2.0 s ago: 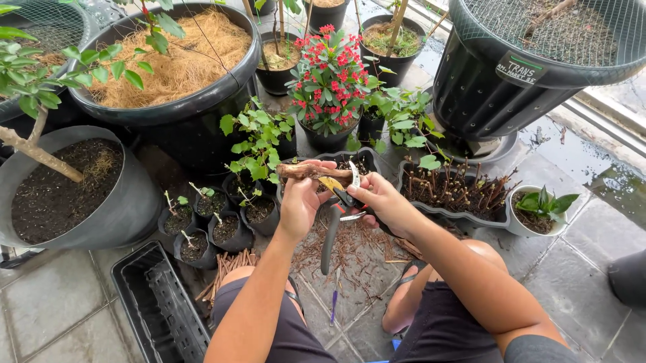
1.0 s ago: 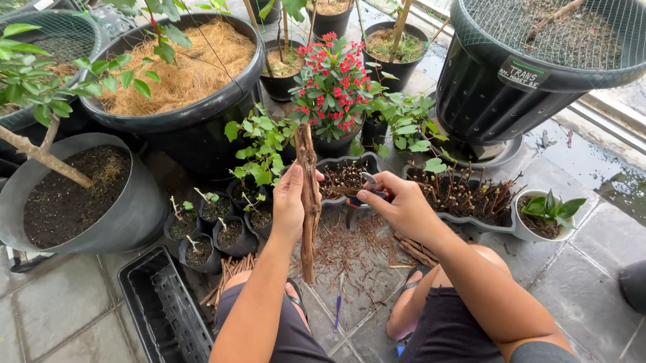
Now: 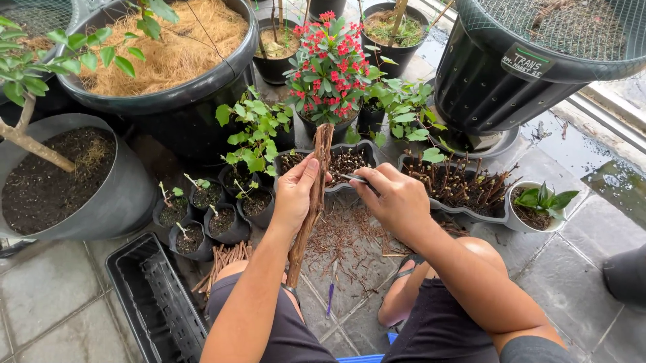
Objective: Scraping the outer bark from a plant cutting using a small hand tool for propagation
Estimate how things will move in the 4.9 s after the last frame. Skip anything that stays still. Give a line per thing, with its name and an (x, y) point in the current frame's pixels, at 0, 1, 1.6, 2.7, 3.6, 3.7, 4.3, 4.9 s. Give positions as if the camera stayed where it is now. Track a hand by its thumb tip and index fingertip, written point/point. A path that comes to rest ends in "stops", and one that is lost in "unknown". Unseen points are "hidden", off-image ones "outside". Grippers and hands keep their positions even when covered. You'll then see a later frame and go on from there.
thick brown woody cutting: (313, 206) (315, 203) (304, 197) (313, 200) (316, 200) (318, 200) (305, 191) (316, 196)
pruning shears with grey handles: (365, 186) (373, 179) (355, 191) (355, 184) (356, 180) (355, 181) (354, 201) (364, 185)
left hand: (316, 162)/(320, 152) (320, 162)/(324, 151) (299, 156)/(303, 144) (312, 158)/(313, 146) (319, 162)/(318, 150) (319, 163)/(316, 150) (291, 154)/(294, 140) (322, 163)/(323, 149)
right hand: (356, 183)/(357, 175) (361, 175)/(361, 167) (354, 193)/(350, 185) (356, 188)/(351, 176) (359, 185)/(355, 171) (358, 186)/(356, 171) (354, 203)/(352, 195) (363, 187)/(363, 178)

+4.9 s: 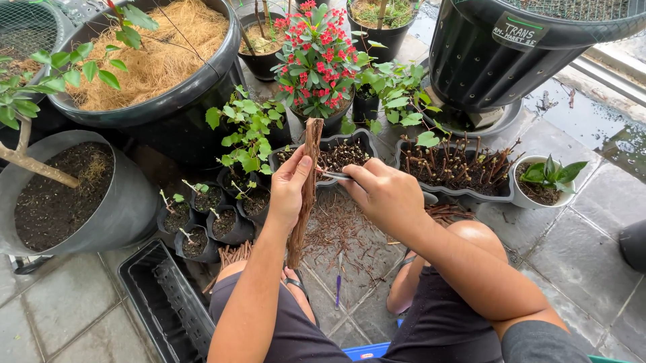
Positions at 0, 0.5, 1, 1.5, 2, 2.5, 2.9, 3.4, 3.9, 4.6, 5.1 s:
thick brown woody cutting: (306, 193) (288, 183) (286, 184) (291, 175) (295, 184) (299, 188) (301, 195) (305, 197) (317, 195) (312, 200) (314, 189)
pruning shears with grey handles: (348, 178) (339, 190) (334, 203) (326, 207) (326, 210) (348, 196) (359, 188) (363, 181) (363, 194) (366, 190) (361, 180)
left hand: (309, 159)/(308, 144) (266, 150)/(290, 149) (259, 151)/(277, 137) (263, 165)/(278, 148) (260, 156)/(278, 142) (274, 151)/(297, 141) (295, 166)/(308, 159) (307, 171)/(314, 165) (334, 200)/(334, 176) (343, 196)/(333, 170) (343, 178)/(332, 162)
right hand: (348, 180)/(347, 171) (338, 185)/(338, 185) (335, 181)/(336, 191) (325, 183)/(322, 191) (326, 190)/(322, 187) (344, 170)/(343, 181) (363, 167)/(363, 168) (368, 164)/(362, 158) (359, 176)/(372, 171) (364, 169)/(377, 166) (361, 160)/(377, 159)

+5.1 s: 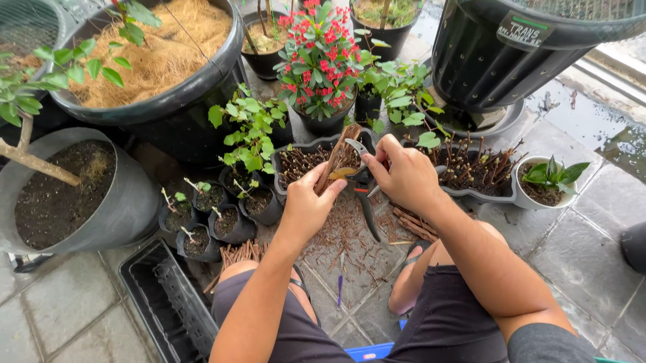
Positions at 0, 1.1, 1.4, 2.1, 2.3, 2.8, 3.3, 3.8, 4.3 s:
thick brown woody cutting: (319, 189) (325, 186) (324, 185) (314, 178) (313, 175) (308, 184) (311, 176) (322, 182) (323, 187)
pruning shears with grey handles: (366, 180) (370, 166) (369, 165) (357, 183) (359, 181) (356, 183) (357, 183) (370, 167) (370, 168)
left hand: (348, 178)/(337, 162) (320, 170)/(324, 156) (315, 166)/(328, 156) (304, 161)/(315, 151) (299, 157)/(313, 149) (303, 169)/(303, 160) (299, 161)/(312, 150) (334, 178)/(329, 158) (329, 189)/(326, 162)
right hand: (366, 160)/(382, 159) (363, 159)/(368, 152) (367, 155)/(369, 153) (351, 172)/(354, 173) (360, 164)/(366, 170) (361, 154)/(362, 170) (352, 181)/(355, 174) (360, 162)/(367, 156) (359, 163)/(367, 155)

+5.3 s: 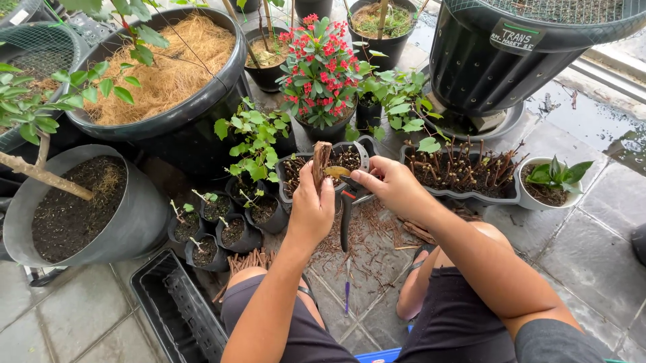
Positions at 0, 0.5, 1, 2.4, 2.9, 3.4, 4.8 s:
thick brown woody cutting: (317, 187) (316, 179) (311, 182) (292, 201) (312, 185) (322, 208) (325, 182)
left hand: (325, 176)/(317, 160) (331, 172)/(314, 157) (319, 173)/(314, 167) (339, 178)/(313, 164) (303, 176)/(321, 175) (306, 174)/(319, 164) (331, 177)/(334, 177)

